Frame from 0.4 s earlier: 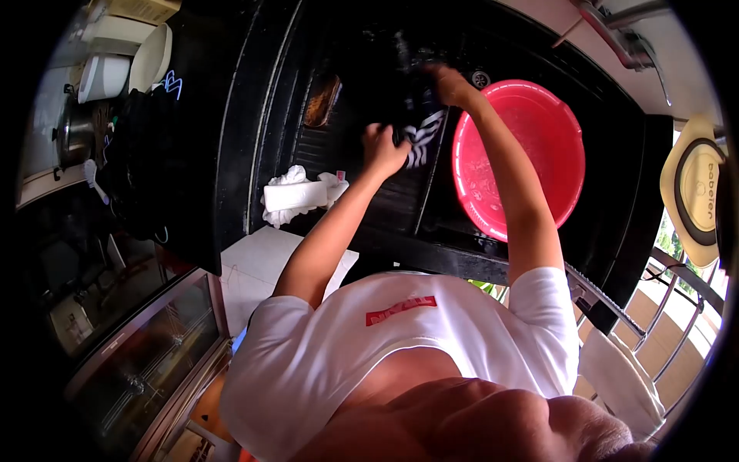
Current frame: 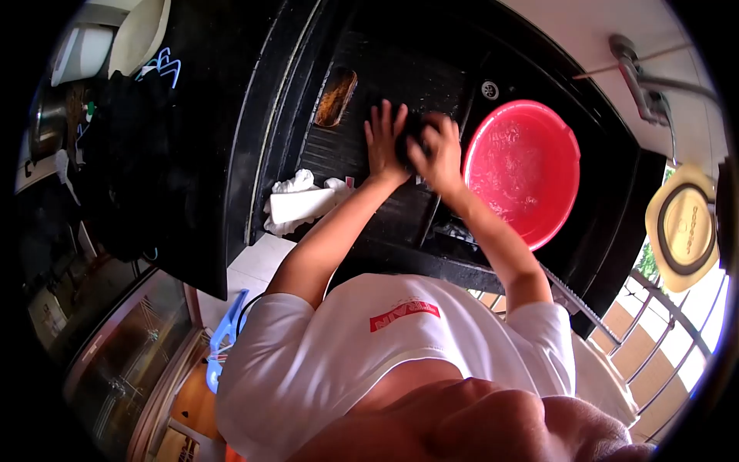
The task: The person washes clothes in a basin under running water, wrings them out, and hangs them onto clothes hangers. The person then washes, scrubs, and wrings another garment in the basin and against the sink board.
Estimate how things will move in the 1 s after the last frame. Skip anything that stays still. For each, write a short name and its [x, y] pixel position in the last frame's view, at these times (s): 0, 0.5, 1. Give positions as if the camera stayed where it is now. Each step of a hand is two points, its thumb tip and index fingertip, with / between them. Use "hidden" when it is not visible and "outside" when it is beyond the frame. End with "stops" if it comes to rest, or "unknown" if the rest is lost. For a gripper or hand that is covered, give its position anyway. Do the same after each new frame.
left hand: [414, 149]/[403, 106] [429, 151]/[405, 107] [428, 152]/[415, 110]

